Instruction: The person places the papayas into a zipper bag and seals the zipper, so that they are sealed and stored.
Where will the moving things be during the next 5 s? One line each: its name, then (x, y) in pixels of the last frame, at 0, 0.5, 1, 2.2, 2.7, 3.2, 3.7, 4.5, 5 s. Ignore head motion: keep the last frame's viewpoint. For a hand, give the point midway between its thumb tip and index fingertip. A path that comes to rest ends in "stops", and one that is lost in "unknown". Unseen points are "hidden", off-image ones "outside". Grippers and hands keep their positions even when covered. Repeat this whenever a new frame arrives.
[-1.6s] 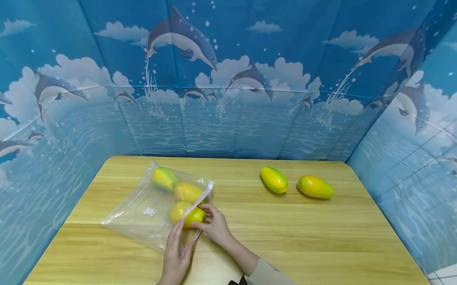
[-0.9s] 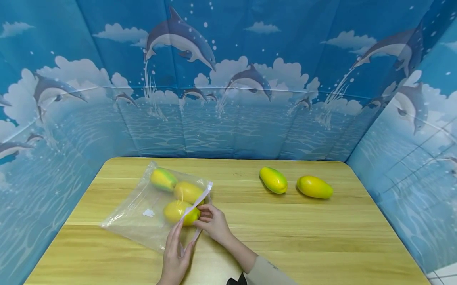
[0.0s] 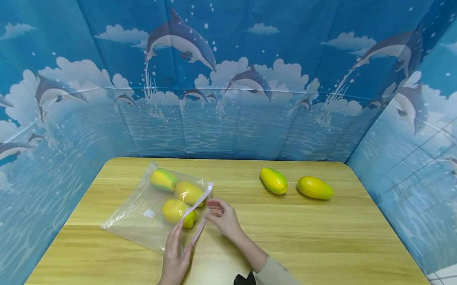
clear plastic zipper bag: (160, 210) (161, 209) (160, 209) (161, 210) (161, 209) (161, 209) (161, 209) (160, 203) (159, 200)
yellow papaya: (314, 188) (314, 188) (314, 188) (315, 188) (315, 188) (314, 187) (313, 186) (299, 181) (268, 188)
right hand: (213, 208) (267, 182) (316, 176) (333, 188) (333, 190) (331, 191) (330, 190) (317, 187) (288, 193)

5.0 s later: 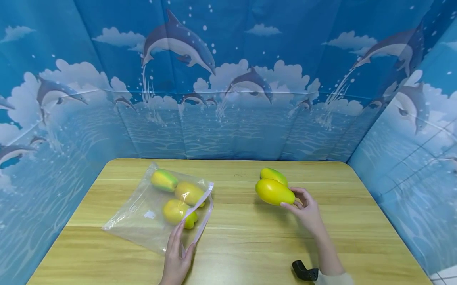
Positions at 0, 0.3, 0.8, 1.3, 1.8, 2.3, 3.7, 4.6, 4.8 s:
clear plastic zipper bag: (161, 210) (162, 210) (162, 211) (162, 213) (161, 214) (161, 215) (155, 217) stops
yellow papaya: (275, 192) (260, 201) (235, 217) (217, 228) (212, 222) (202, 222) (188, 222) (184, 223) (182, 225)
right hand: (293, 196) (278, 204) (253, 219) (234, 228) (228, 222) (217, 221) (203, 221) (201, 221) (199, 222)

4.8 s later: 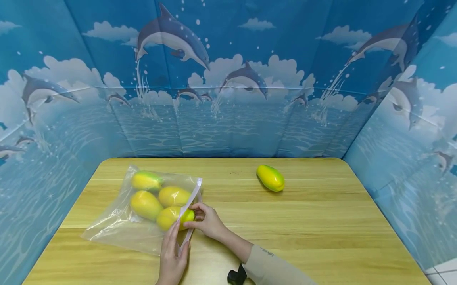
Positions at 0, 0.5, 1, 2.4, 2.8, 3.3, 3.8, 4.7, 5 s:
yellow papaya: (175, 219) (172, 223) (166, 227) (164, 234) stops
yellow-green papaya: (270, 178) (270, 178) (270, 178) (270, 178) (270, 178) (272, 179) (272, 179) (255, 184) (236, 196)
right hand: (193, 217) (192, 219) (187, 221) (248, 180) (280, 173) (283, 179) (283, 179) (267, 184) (250, 194)

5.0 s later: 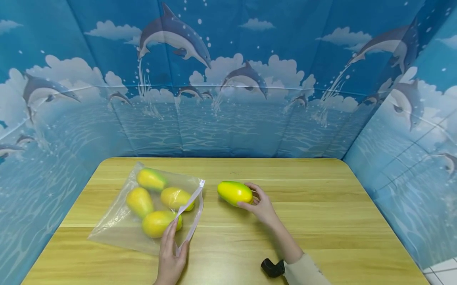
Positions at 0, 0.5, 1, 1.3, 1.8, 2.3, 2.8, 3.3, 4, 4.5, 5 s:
yellow-green papaya: (235, 194) (208, 216) (195, 219) (189, 218) (183, 214) (179, 211) (176, 216) (173, 214) (170, 212) (174, 213) (174, 213)
right hand: (248, 193) (222, 212) (209, 215) (202, 214) (196, 212) (190, 212) (194, 213) (196, 213) (192, 212) (212, 193) (211, 184)

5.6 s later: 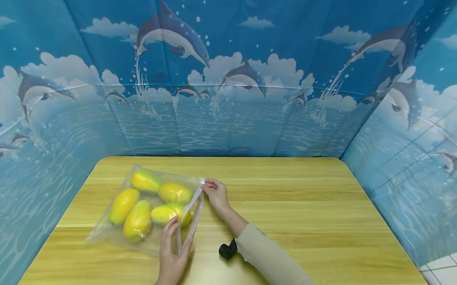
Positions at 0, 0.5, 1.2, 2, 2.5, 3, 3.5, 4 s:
left hand: (192, 230) (187, 184) (207, 178) (207, 179) (204, 171) (203, 166) stops
right hand: (209, 183) (209, 183) (209, 183) (208, 183) (205, 190) (205, 200) (205, 210) (205, 217)

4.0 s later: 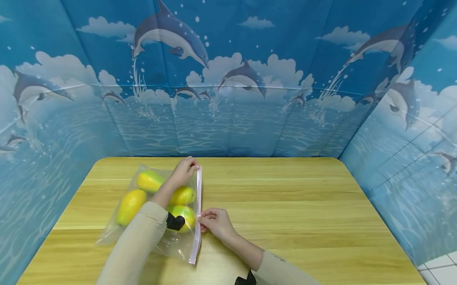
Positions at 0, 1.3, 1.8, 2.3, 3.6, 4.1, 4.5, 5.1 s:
right hand: (205, 219) (210, 212) (211, 217) (212, 218) (215, 210) stops

